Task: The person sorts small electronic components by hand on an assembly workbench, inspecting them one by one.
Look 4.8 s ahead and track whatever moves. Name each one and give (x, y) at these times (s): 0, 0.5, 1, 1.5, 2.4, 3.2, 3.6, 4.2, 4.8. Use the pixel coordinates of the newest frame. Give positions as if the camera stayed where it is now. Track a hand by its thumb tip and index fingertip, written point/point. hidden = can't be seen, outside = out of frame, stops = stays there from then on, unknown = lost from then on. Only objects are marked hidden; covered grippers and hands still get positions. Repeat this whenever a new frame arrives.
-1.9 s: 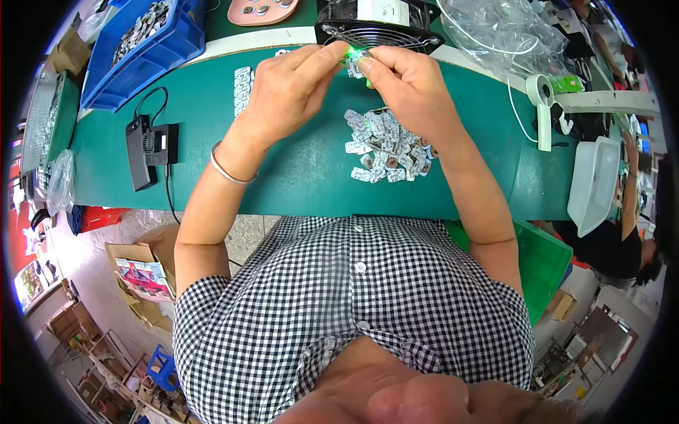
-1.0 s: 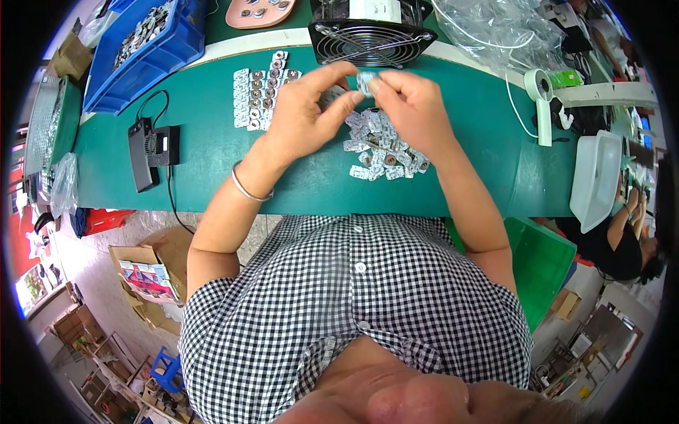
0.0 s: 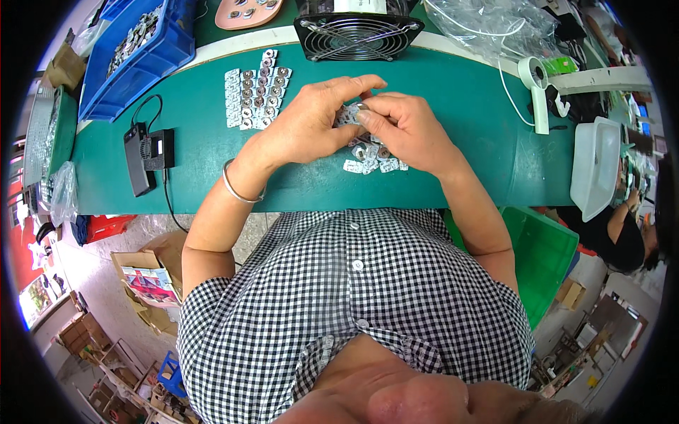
silver coin cell battery: (362, 108) (372, 92) (359, 61) hidden hidden (367, 97) (369, 86) (370, 83) (370, 60)
small white circuit board: hidden (360, 101) (348, 68) (334, 46) (369, 105) hidden hidden hidden hidden
small white circuit board: hidden hidden hidden hidden hidden hidden (358, 93) (360, 89) (356, 67)
left hand: (355, 127)/(381, 81) (352, 107)/(333, 122) (327, 74)/(337, 49) (310, 52)/(318, 34) (358, 110)/(360, 95) (350, 112)/(380, 63) (353, 99)/(336, 113) (355, 89)/(334, 114) (315, 59)/(334, 64)
right hand: (360, 117)/(367, 126) (364, 99)/(380, 114) (355, 70)/(369, 83) (338, 49)/(352, 62) (374, 106)/(388, 117) (362, 107)/(364, 118) (365, 94)/(375, 107) (362, 93)/(374, 108) (363, 67)/(362, 88)

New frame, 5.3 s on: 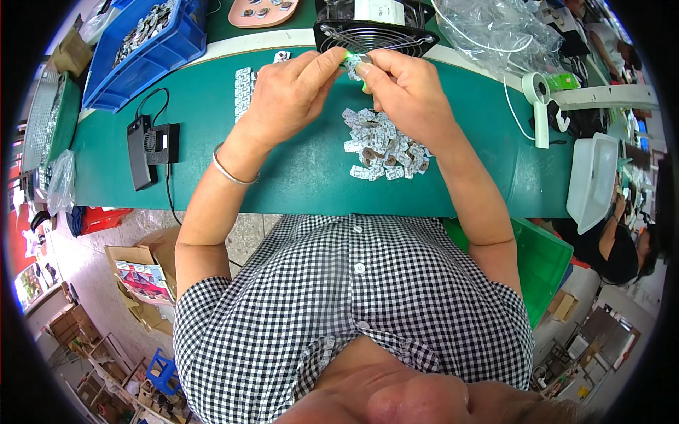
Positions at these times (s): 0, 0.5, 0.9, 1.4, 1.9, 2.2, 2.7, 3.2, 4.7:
silver coin cell battery: hidden hidden hidden hidden (376, 104) (368, 111) (383, 77) hidden hidden
small white circuit board: (355, 66) (352, 46) (353, 45) (367, 97) hidden hidden hidden hidden hidden
small white circuit board: hidden hidden hidden hidden (349, 105) (356, 117) (369, 83) (362, 75) (344, 48)
left hand: (333, 71)/(348, 51) (338, 64)/(334, 35) (341, 61)/(341, 41) (360, 101)/(360, 90) (347, 115)/(382, 72) (352, 131)/(392, 78) (348, 92)/(362, 61) (341, 75)/(357, 57) (330, 60)/(331, 45)
right hand: (360, 69)/(376, 86) (358, 45)/(366, 60) (358, 44)/(357, 67) (372, 103)/(379, 113) (378, 113)/(373, 104) (369, 118)/(368, 124) (376, 86)/(387, 108) (367, 76)/(378, 94) (351, 50)/(362, 67)

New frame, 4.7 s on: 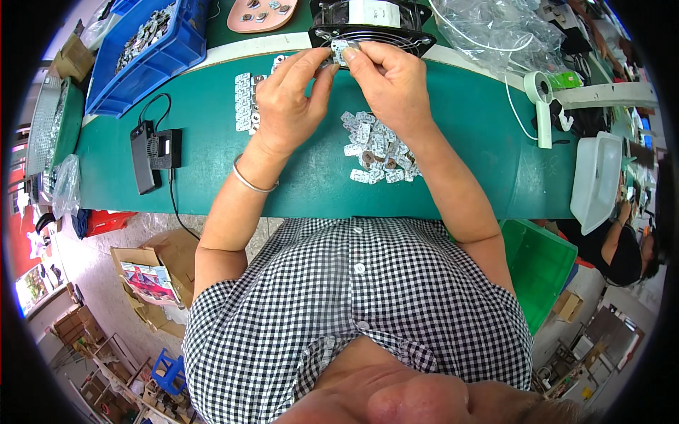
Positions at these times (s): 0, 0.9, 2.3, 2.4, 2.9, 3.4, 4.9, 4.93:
long white circuit board strip: (242, 102) (242, 102) (320, 82) (311, 96) (325, 87) (332, 90) (346, 110) (346, 109)
silver coin cell battery: hidden (449, 127) (406, 131) (398, 135) (353, 159) (356, 142) (370, 102) (371, 102)
left hand: (327, 64)/(327, 49) (249, 88)/(233, 78) (320, 108)/(328, 67) (315, 98)/(331, 75) (315, 70)/(332, 51) (310, 66)/(320, 50) (353, 117)/(339, 125) (353, 116)/(340, 124)
right hand: (347, 54)/(359, 70) (445, 132)/(443, 124) (402, 137)/(399, 128) unknown

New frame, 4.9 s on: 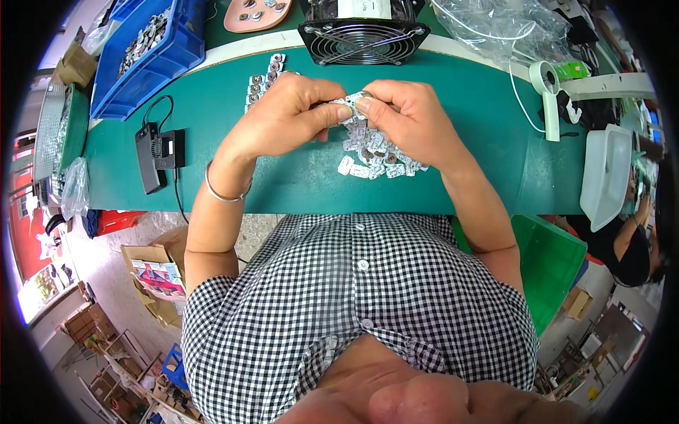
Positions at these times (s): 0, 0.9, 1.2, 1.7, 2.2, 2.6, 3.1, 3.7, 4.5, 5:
long white circuit board strip: (342, 105) hidden hidden hidden hidden (356, 115) (343, 103) hidden hidden (317, 87)
small white circuit board: hidden (342, 67) (336, 61) (331, 50) (361, 97) hidden hidden hidden hidden hidden
small white circuit board: hidden hidden hidden hidden hidden hidden hidden (353, 78) (339, 47) (350, 63)
left hand: (348, 112)/(336, 120) (319, 73)/(333, 51) (314, 67)/(323, 46) (316, 62)/(314, 45) (350, 99)/(351, 85) (366, 130)/(388, 80) (361, 116)/(363, 90) (332, 83)/(343, 59) (320, 57)/(320, 32) (344, 84)/(340, 62)
right hand: (359, 103)/(367, 116) (348, 64)/(357, 86) (342, 59)/(353, 77) (336, 47)/(344, 64) (368, 97)/(375, 110) (374, 115)/(378, 122) (370, 103)/(381, 111) (358, 79)/(371, 93) (346, 47)/(359, 61) (358, 65)/(373, 82)

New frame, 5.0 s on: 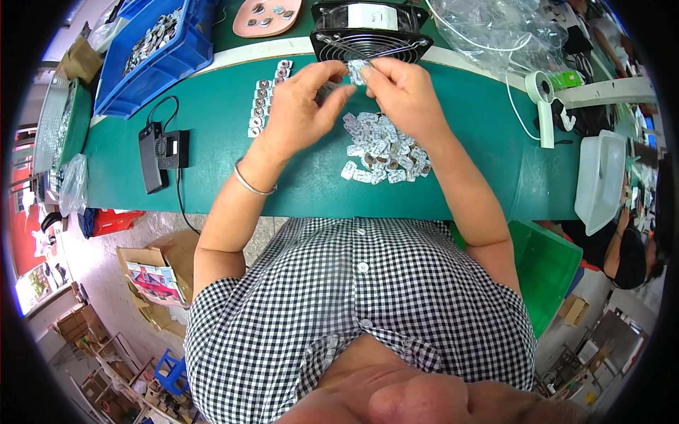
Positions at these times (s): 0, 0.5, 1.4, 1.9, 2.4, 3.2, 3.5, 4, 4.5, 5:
long white circuit board strip: (324, 93) (353, 113) (351, 106) (335, 114) hidden hidden (333, 116) (356, 135) (363, 121) hidden
silver coin cell battery: hidden (376, 103) hidden hidden hidden hidden hidden (367, 126) (377, 107) (388, 88)
small white circuit board: hidden hidden hidden (375, 101) (355, 104) (351, 73) (367, 104) hidden hidden hidden
left hand: (349, 91)/(347, 70) (366, 129)/(383, 78) (366, 118)/(368, 91) (343, 113)/(348, 116) (335, 111)/(346, 90) (340, 88)/(338, 66) (357, 112)/(357, 97) (366, 145)/(391, 99) (368, 133)/(362, 116) (348, 93)/(362, 77)
right hand: (364, 74)/(377, 90) (380, 109)/(379, 111) (373, 105)/(382, 113) (376, 101)/(381, 122) (362, 103)/(375, 118) (359, 71)/(367, 87) (375, 104)/(380, 116) (370, 132)/(377, 142) (380, 122)/(390, 136) (382, 95)/(389, 113)

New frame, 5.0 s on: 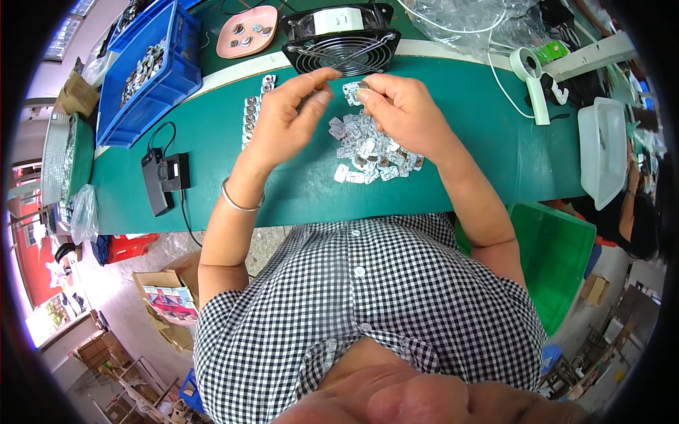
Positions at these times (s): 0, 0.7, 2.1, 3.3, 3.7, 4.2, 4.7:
silver coin cell battery: (364, 86) hidden (356, 120) hidden hidden hidden hidden
small white circuit board: (353, 93) (331, 69) hidden hidden hidden hidden hidden
small white circuit board: hidden hidden hidden (365, 104) (346, 96) (327, 73) (347, 94)
left hand: (327, 97)/(338, 79) (314, 78)/(317, 58) (333, 143)/(364, 86) (316, 103)/(334, 111) (326, 106)/(332, 82) (313, 83)/(311, 63) (342, 109)/(336, 95)
right hand: (359, 94)/(370, 110) (336, 69)/(350, 82) (357, 129)/(362, 132) (370, 107)/(373, 126) (352, 96)/(370, 108) (334, 75)/(351, 87) (353, 91)/(364, 108)

